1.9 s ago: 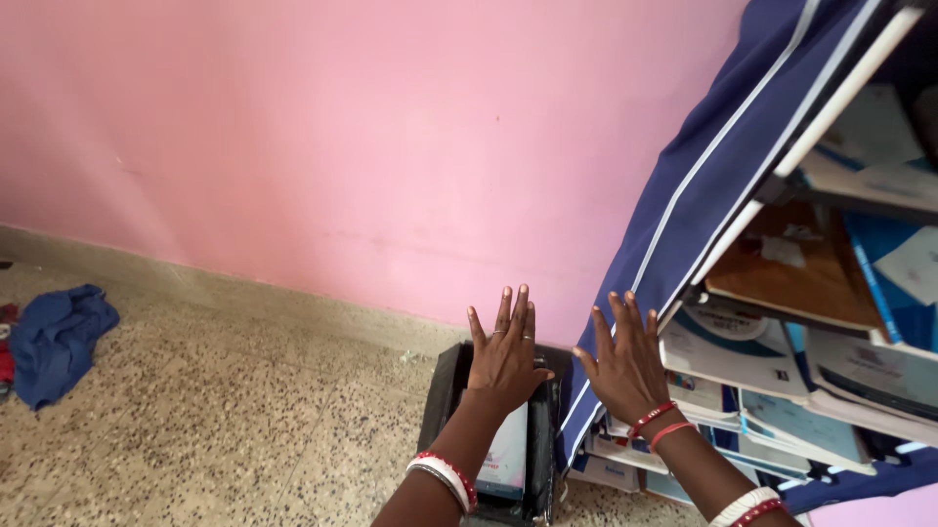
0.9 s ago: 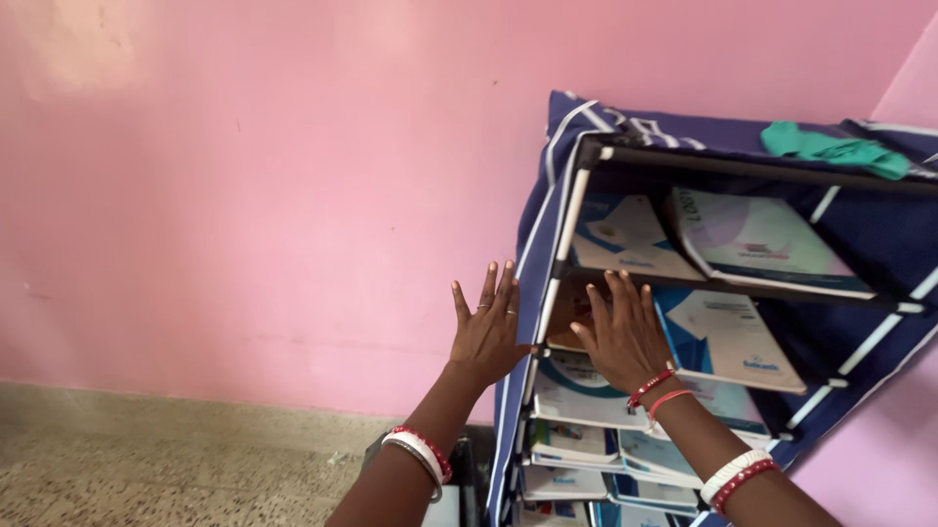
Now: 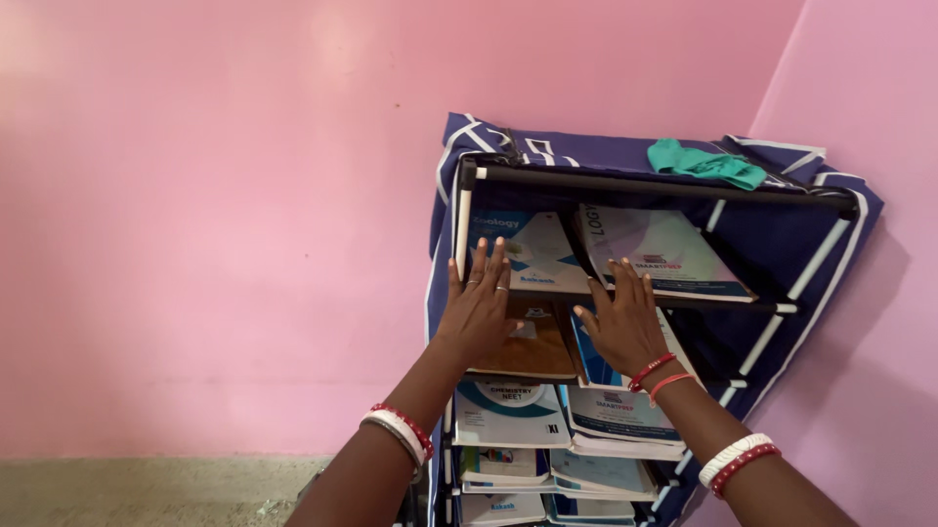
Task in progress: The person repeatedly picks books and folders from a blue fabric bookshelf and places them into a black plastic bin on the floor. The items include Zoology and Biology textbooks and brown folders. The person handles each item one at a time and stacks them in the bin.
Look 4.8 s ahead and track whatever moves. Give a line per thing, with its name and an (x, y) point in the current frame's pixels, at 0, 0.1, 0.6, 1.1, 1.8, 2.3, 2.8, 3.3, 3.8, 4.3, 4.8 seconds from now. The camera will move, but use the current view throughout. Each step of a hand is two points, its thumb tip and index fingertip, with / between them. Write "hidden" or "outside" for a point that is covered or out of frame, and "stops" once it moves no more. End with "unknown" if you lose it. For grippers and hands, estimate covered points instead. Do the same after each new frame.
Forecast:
left hand: (523, 327)/(504, 262) (520, 318)/(509, 255) (511, 309)/(503, 252) (540, 299)/(516, 257) (550, 296)/(518, 284) (554, 311)/(526, 273) (556, 318)/(530, 273) (556, 319)/(529, 271) (561, 318)/(526, 266) (519, 278)/(513, 258) (515, 275)/(517, 260)
right hand: (577, 309)/(593, 278) (580, 308)/(595, 277) (568, 296)/(586, 269) (579, 278)/(589, 255) (591, 285)/(584, 281) (574, 296)/(579, 282) (582, 294)/(560, 282) (591, 292)/(568, 281) (588, 282)/(580, 270) (588, 244)/(584, 238) (608, 252)/(601, 245)

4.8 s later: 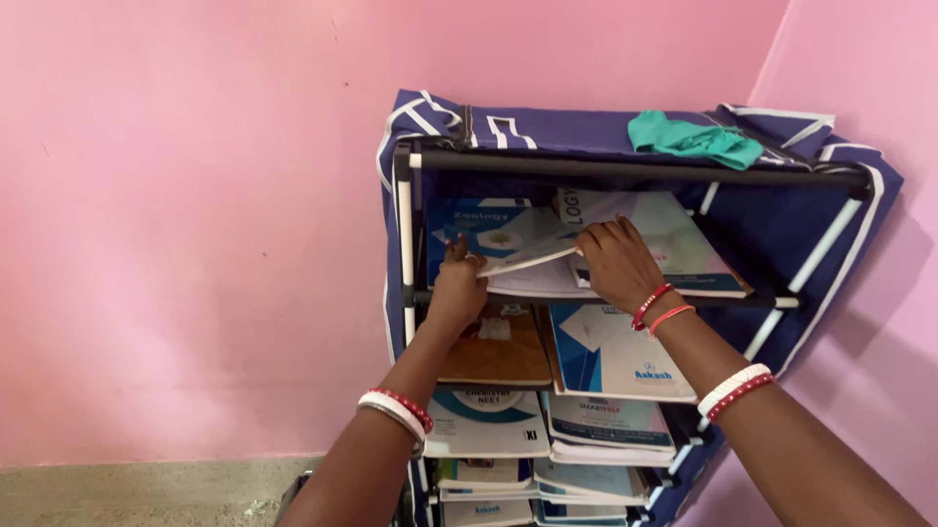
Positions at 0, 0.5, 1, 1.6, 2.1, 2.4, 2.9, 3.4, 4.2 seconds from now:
teal Zoology book with leaf cover: (506, 240) (503, 256) (518, 280) (524, 282) (523, 280) (524, 280) (525, 282) (534, 288) (534, 295)
left hand: (480, 279)/(482, 260) (490, 271)/(484, 272) (495, 289)/(451, 266) (493, 295)/(460, 286) (495, 294)/(462, 285) (491, 297)/(461, 280) (490, 295)/(459, 282) (493, 281)/(450, 270) (477, 303)/(441, 287)
right hand: (586, 251)/(579, 242) (565, 294)/(559, 286) (584, 330)/(585, 311) (642, 308)/(621, 292) (674, 302)/(652, 289) (602, 288)/(598, 285) (573, 285)/(602, 275) (578, 290)/(589, 290) (575, 283)/(590, 288)

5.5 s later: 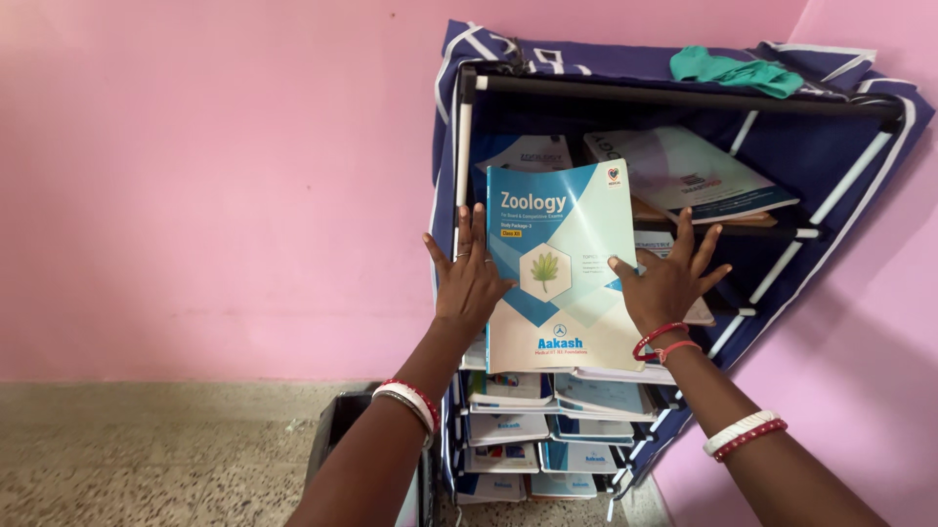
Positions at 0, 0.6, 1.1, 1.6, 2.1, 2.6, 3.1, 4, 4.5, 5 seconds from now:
teal Zoology book with leaf cover: (561, 268) (505, 308) (418, 306) (359, 308) (349, 345) (364, 380) (386, 400) (411, 431) (394, 460) (394, 460)
left hand: (516, 287)/(481, 279) (458, 327)/(421, 321) (384, 329)/(347, 326) (334, 334)/(302, 333) (324, 370)/(296, 363) (340, 402)/(318, 403) (366, 417)/(349, 419) (392, 439)/(380, 435) (396, 440)/(386, 422) (399, 440)/(379, 410)
right hand: (611, 262)/(633, 266) (554, 298)/(574, 301) (471, 299)/(491, 296) (413, 304)/(429, 299) (396, 346)/(411, 341) (402, 378)/(412, 372) (418, 397)/(429, 394) (433, 425)/(439, 426) (423, 429)/(438, 410) (408, 423)/(421, 398)

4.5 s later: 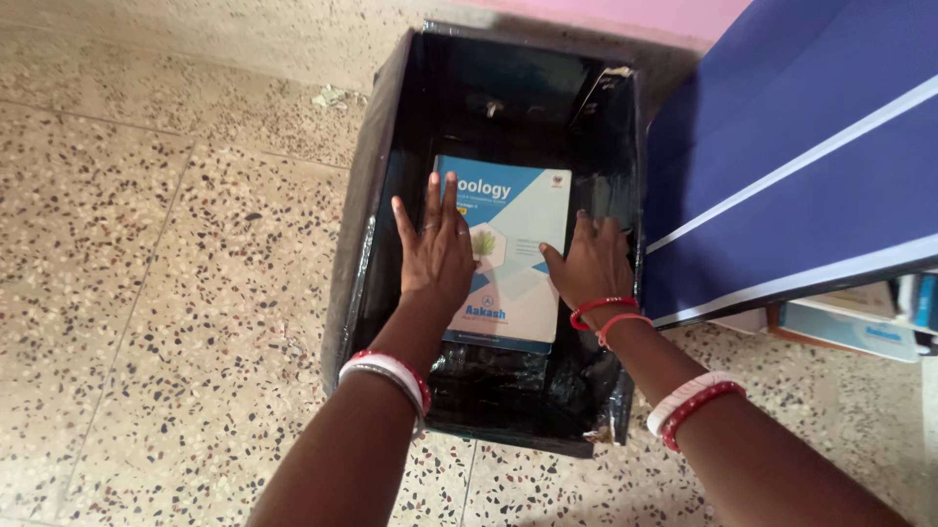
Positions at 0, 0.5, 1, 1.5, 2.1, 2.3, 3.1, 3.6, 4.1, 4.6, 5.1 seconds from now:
left hand: (470, 257)/(451, 209) (517, 318)/(463, 202) (624, 493)/(501, 203) unknown
right hand: (542, 251)/(586, 214) (562, 275)/(620, 197) (640, 358)/(810, 158) unknown

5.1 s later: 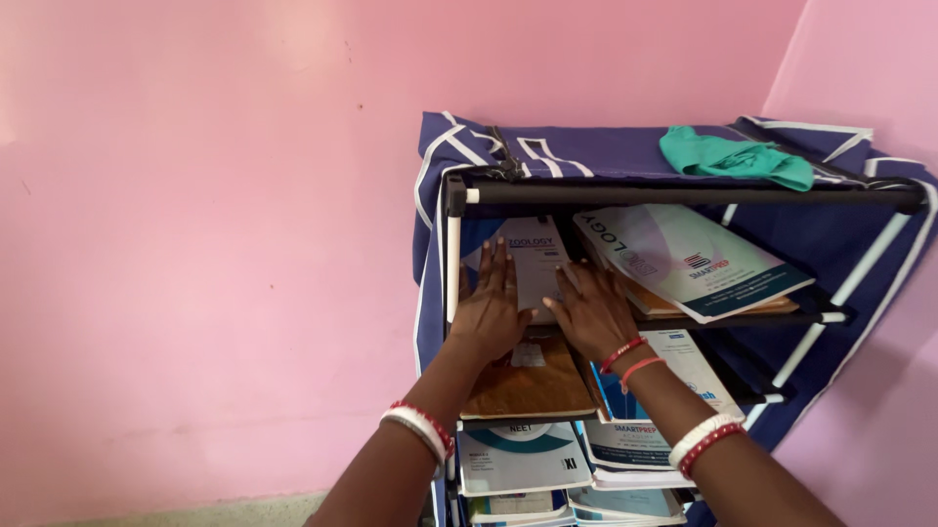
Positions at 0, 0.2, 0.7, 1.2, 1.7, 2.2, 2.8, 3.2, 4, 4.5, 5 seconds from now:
white and blue Zoology book with parrot cover: (523, 266) (523, 266) (523, 266) (523, 266) (535, 272) (552, 267) (560, 272) (566, 288) (558, 290) (566, 287) (574, 296)
left hand: (533, 312)/(506, 257) (541, 295)/(502, 247) (535, 297)/(493, 264) (533, 291)/(480, 260) (529, 274)/(474, 253) (540, 266)/(487, 243) (521, 258)/(497, 262) (523, 266)/(483, 277) (521, 287)/(478, 279) (525, 285)/(488, 281) (508, 285)/(489, 280)
right hand: (547, 300)/(561, 268) (557, 286)/(567, 261) (558, 291)/(572, 294) (566, 294)/(586, 306) (580, 287)/(595, 290) (590, 268)/(593, 266) (607, 264)/(607, 264) (624, 279)/(626, 283) (608, 295)/(623, 286) (605, 282)/(623, 282) (619, 281)/(626, 273)

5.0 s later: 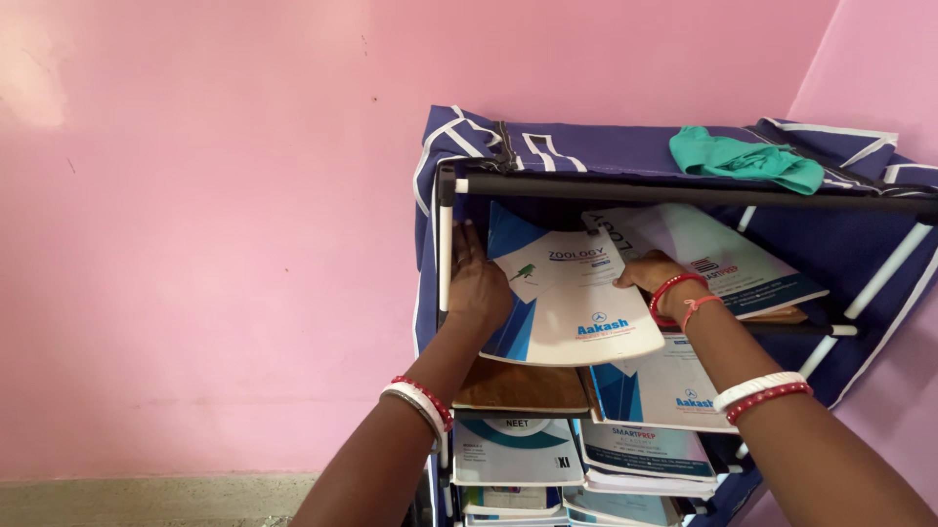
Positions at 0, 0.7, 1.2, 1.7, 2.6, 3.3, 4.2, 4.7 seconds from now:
white and blue Zoology book with parrot cover: (563, 291) (566, 305) (565, 320) (553, 365) (491, 410) (392, 425) (326, 424) (330, 458)
left hand: (494, 276)/(478, 270) (512, 315)/(489, 300) (514, 354)/(478, 346) (509, 406)/(469, 396) (440, 459)/(398, 462) (343, 481)/(297, 489) (289, 464)/(250, 469) (294, 497)/(260, 501)
right hand: (614, 280)/(623, 272) (618, 299)/(632, 299) (619, 320)/(643, 313) (606, 364)/(627, 357) (547, 406)/(567, 398) (452, 414)/(470, 407) (378, 421)/(401, 412) (377, 456)/(397, 449)

